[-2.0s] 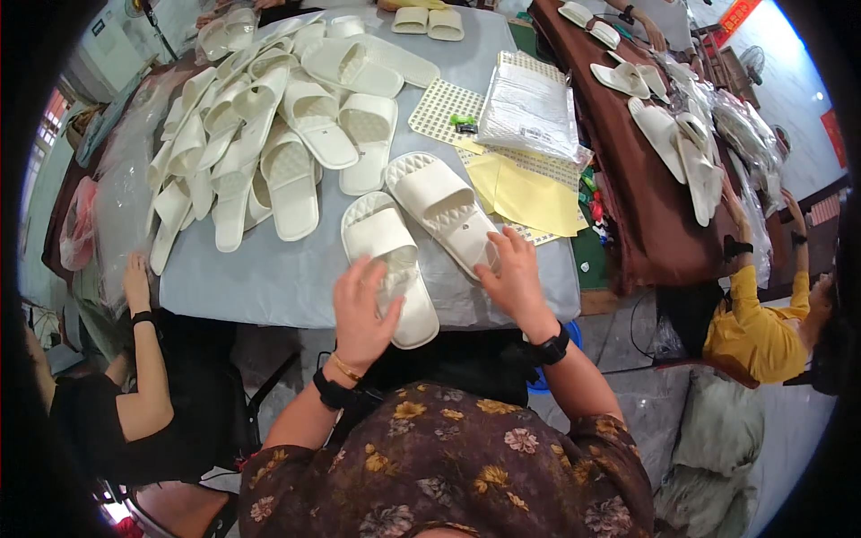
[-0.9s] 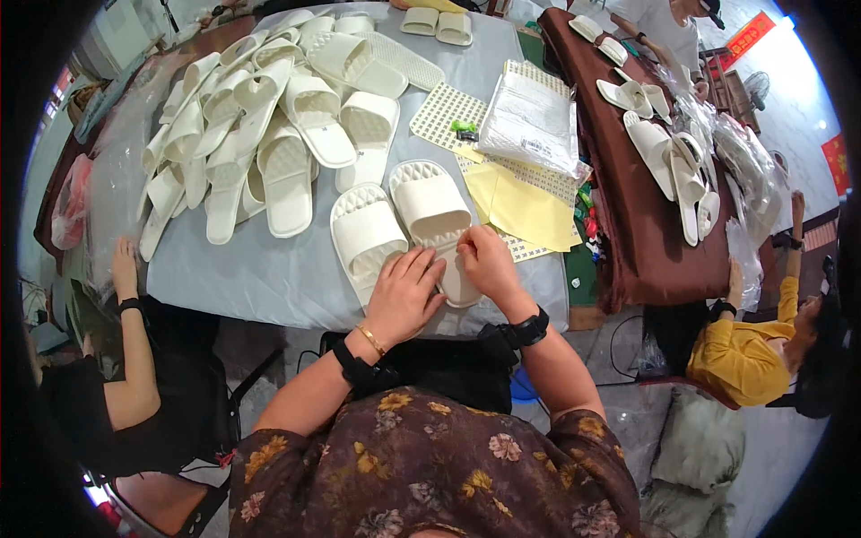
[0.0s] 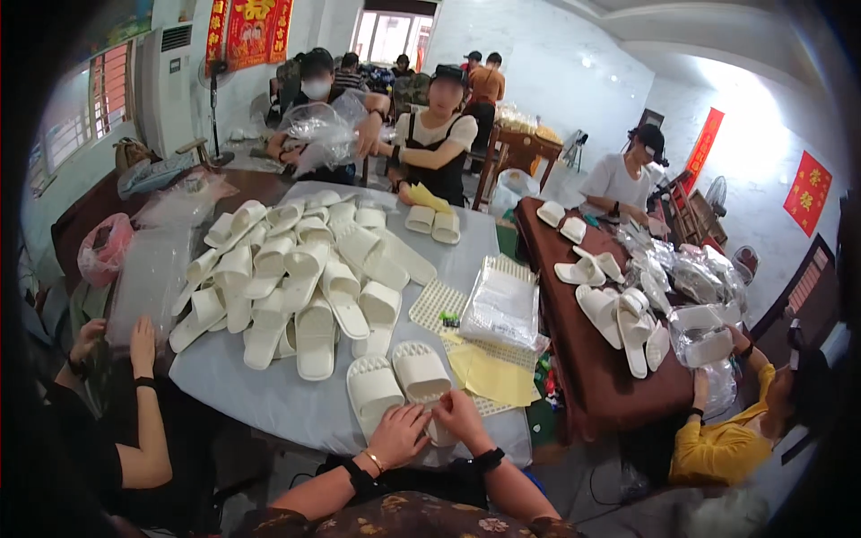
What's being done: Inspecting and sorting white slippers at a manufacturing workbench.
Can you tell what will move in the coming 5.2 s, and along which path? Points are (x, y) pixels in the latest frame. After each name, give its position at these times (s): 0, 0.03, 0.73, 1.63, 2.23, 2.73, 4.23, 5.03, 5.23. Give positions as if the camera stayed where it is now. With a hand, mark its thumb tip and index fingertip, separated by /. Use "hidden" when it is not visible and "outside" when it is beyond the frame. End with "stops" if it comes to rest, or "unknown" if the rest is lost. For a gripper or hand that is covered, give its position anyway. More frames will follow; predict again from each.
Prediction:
white slipper, left foot: (378, 399) (378, 397) (379, 398) (378, 398) (374, 388) (374, 385) (270, 273) stops
white slipper, right foot: (425, 386) (425, 383) (428, 383) (422, 386) (422, 389) (420, 395) (314, 277) stops
white slipper, left foot: hidden hidden hidden (661, 298) (661, 298) (661, 298) (661, 298) (666, 310) (678, 287)
left hand: (429, 438)/(428, 414) (428, 437)/(428, 414) (426, 435)/(427, 415) (423, 420)/(398, 385) (416, 423)/(401, 388) (418, 425)/(405, 387) (374, 409)/(372, 387) (390, 429)/(383, 410) (399, 422)/(391, 399)
right hand: (439, 404)/(444, 400) (437, 404)/(443, 400) (433, 409)/(444, 394) (437, 414)/(438, 402) (436, 392)/(445, 396) (442, 402)/(447, 407) (580, 375)/(581, 375) (669, 343)/(665, 342) (671, 345)/(667, 337)

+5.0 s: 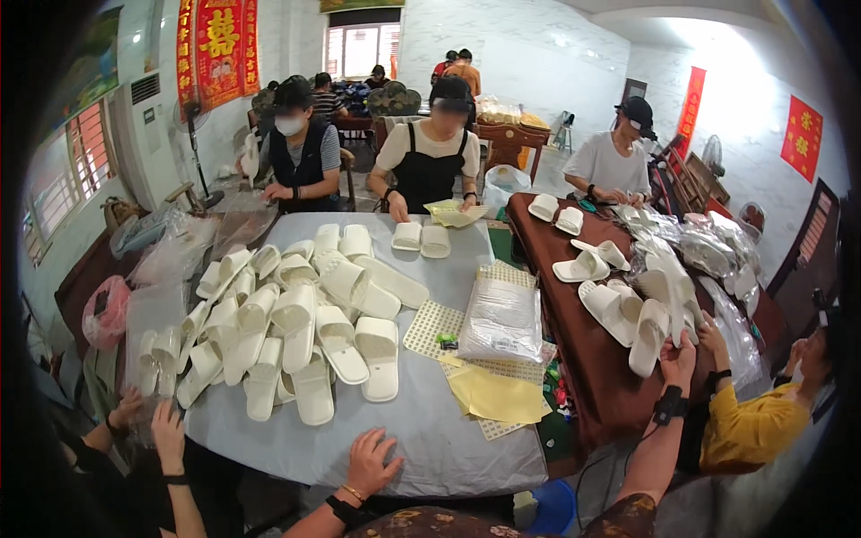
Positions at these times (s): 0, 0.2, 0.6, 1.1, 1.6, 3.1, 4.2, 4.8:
white slipper, left foot: (677, 299) (686, 278) (422, 386) (345, 421) (350, 421) (375, 430) stops
white slipper, right foot: (648, 336) (654, 315) (545, 370) (407, 413) (437, 393) (432, 423) stops
left hand: (400, 459)/(391, 441) (406, 453)/(396, 431) (424, 466)/(416, 415) (358, 450)/(363, 431) (372, 452)/(371, 432) (442, 476)/(441, 450) stops
right hand: (684, 330)/(681, 329) (686, 339)/(680, 329) (489, 447)/(484, 427) (439, 433)/(450, 400) (463, 420)/(469, 409) (457, 453)/(449, 443) (457, 443)/(458, 441) (456, 440)/(463, 435)

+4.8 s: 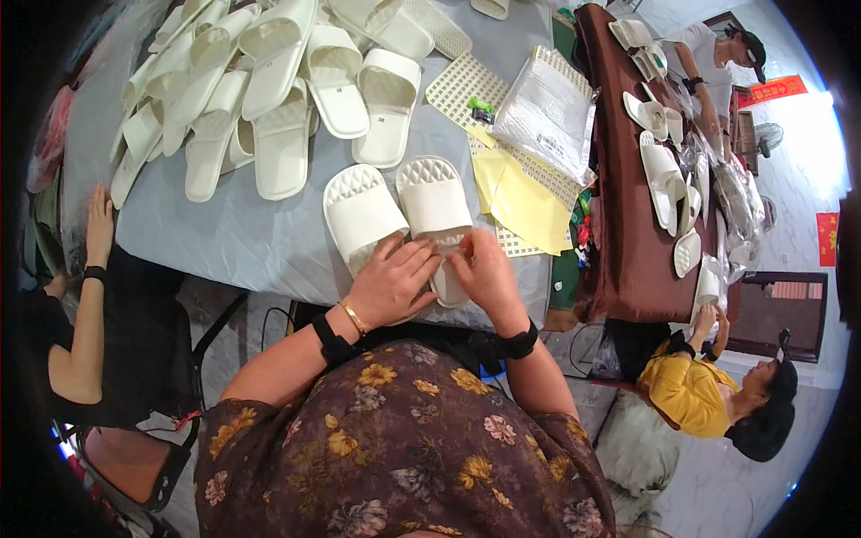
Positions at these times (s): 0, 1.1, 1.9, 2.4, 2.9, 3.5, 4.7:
white slipper, left foot: (366, 226) (367, 217) (309, 166) (239, 111) hidden hidden hidden
white slipper, right foot: (436, 218) (439, 222) (387, 210) (292, 146) hidden hidden hidden
white slipper, left foot: hidden hidden hidden (687, 193) (687, 193) (681, 193) (383, 234)
white slipper, right foot: (661, 182) (661, 182) (661, 182) (661, 182) (661, 182) (656, 179) (460, 225)
left hand: (435, 295)/(438, 259) (438, 277)/(431, 231) (389, 243)/(345, 199) (311, 149)/(301, 104) (373, 263)/(356, 229) (380, 268)/(365, 235) (378, 246)/(359, 210)
right hand: (457, 250)/(467, 246) (458, 253)/(463, 251) (469, 250)/(471, 252) (510, 238)/(508, 236) (659, 213)/(670, 225) (652, 205)/(663, 221) (474, 271)/(470, 269)

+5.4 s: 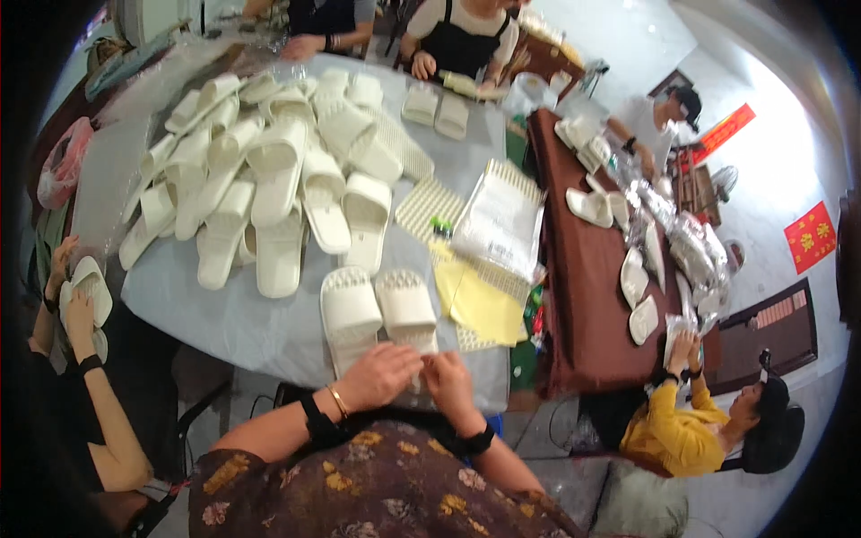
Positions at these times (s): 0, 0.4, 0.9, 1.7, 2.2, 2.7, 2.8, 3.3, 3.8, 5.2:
white slipper, left foot: (351, 319) (351, 320) (353, 308) (352, 312) (351, 312) (353, 313) (353, 313) (350, 312) (356, 314) (204, 94)
left hand: (404, 378)/(419, 363) (399, 375)/(411, 358) (396, 373)/(406, 348) stops
right hand: (426, 368)/(427, 361) (425, 371)/(427, 359) (428, 367)/(431, 357) (426, 361)/(428, 358) (434, 351)/(436, 351) (428, 347)/(433, 342) (430, 345)/(436, 340) (426, 349)/(434, 341) (653, 473)/(664, 456) (672, 353)/(680, 345)

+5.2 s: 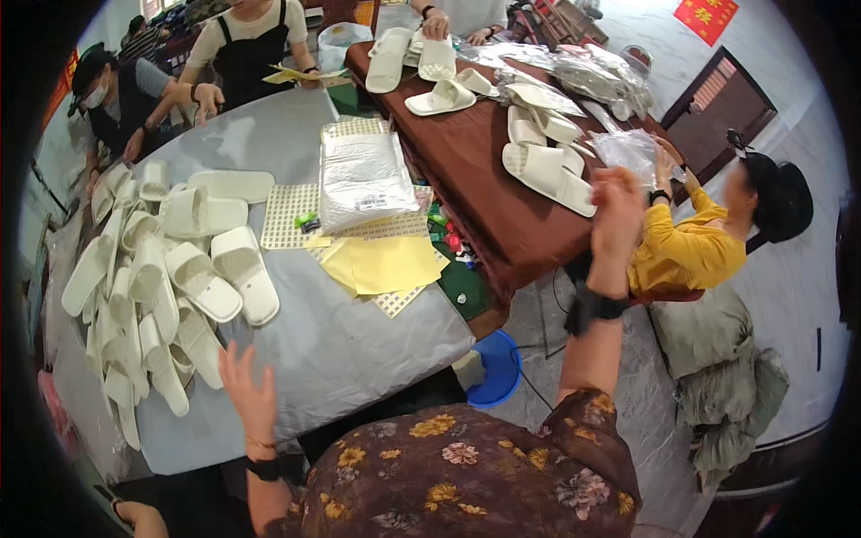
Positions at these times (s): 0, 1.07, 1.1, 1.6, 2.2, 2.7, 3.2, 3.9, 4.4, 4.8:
white slipper, left foot: (549, 179) (495, 200) (467, 218) (299, 396) (293, 369) (288, 372) (291, 368) stops
white slipper, right foot: (529, 134) (414, 232) (384, 251) (315, 340) (343, 317) (330, 310) stops
left hand: (263, 370)/(248, 350) (305, 383)/(286, 362) (308, 384)/(290, 362) (268, 395)/(270, 377) (260, 360)/(258, 345) (328, 388)/(309, 366) (362, 372)/(345, 346) (360, 372)/(346, 345) unknown
right hand: (607, 187)/(611, 174) (549, 226)/(530, 198) (529, 244)/(510, 213) (351, 368)/(337, 350) (358, 303)/(362, 294) (373, 326)/(369, 315) (376, 345)/(370, 339) (368, 339)/(365, 337) (371, 326)/(373, 324) (362, 321)/(366, 319)

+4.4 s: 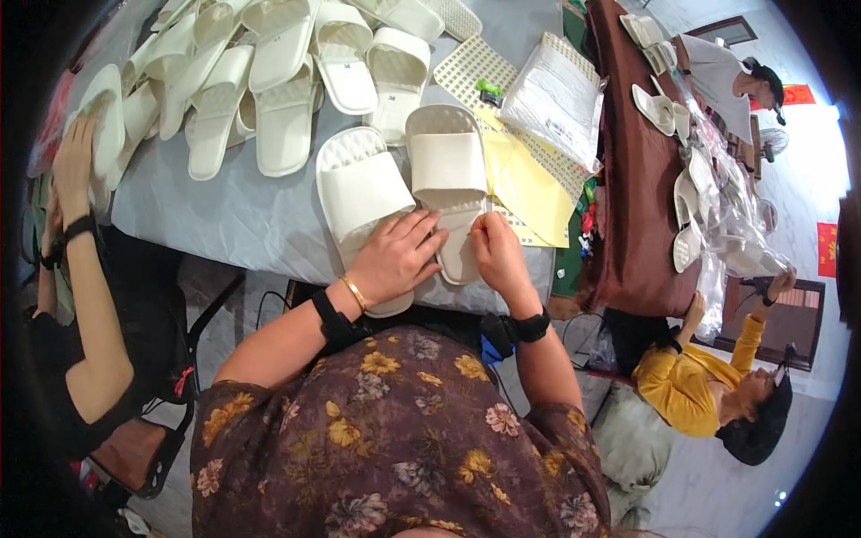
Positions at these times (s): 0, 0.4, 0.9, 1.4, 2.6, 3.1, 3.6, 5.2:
white slipper, left foot: (366, 206) (367, 206) (367, 208) (366, 212) (371, 185) (314, 101) hidden hidden
white slipper, right foot: (449, 186) (450, 184) (449, 184) (451, 189) (451, 185) (399, 146) hidden hidden
white slipper: hidden hidden (636, 208) (636, 208) (636, 208) (636, 208) (636, 208) (608, 175)
white slipper: hidden (670, 192) (670, 192) (670, 192) (670, 192) (670, 192) (670, 192) (473, 274)
right hand: (476, 230)/(478, 230) (470, 219)/(473, 220) (467, 218)/(473, 210) (479, 216)/(488, 201) (469, 248)/(474, 231) (482, 243)/(484, 235) (497, 235)/(499, 226) (658, 203)/(645, 180)

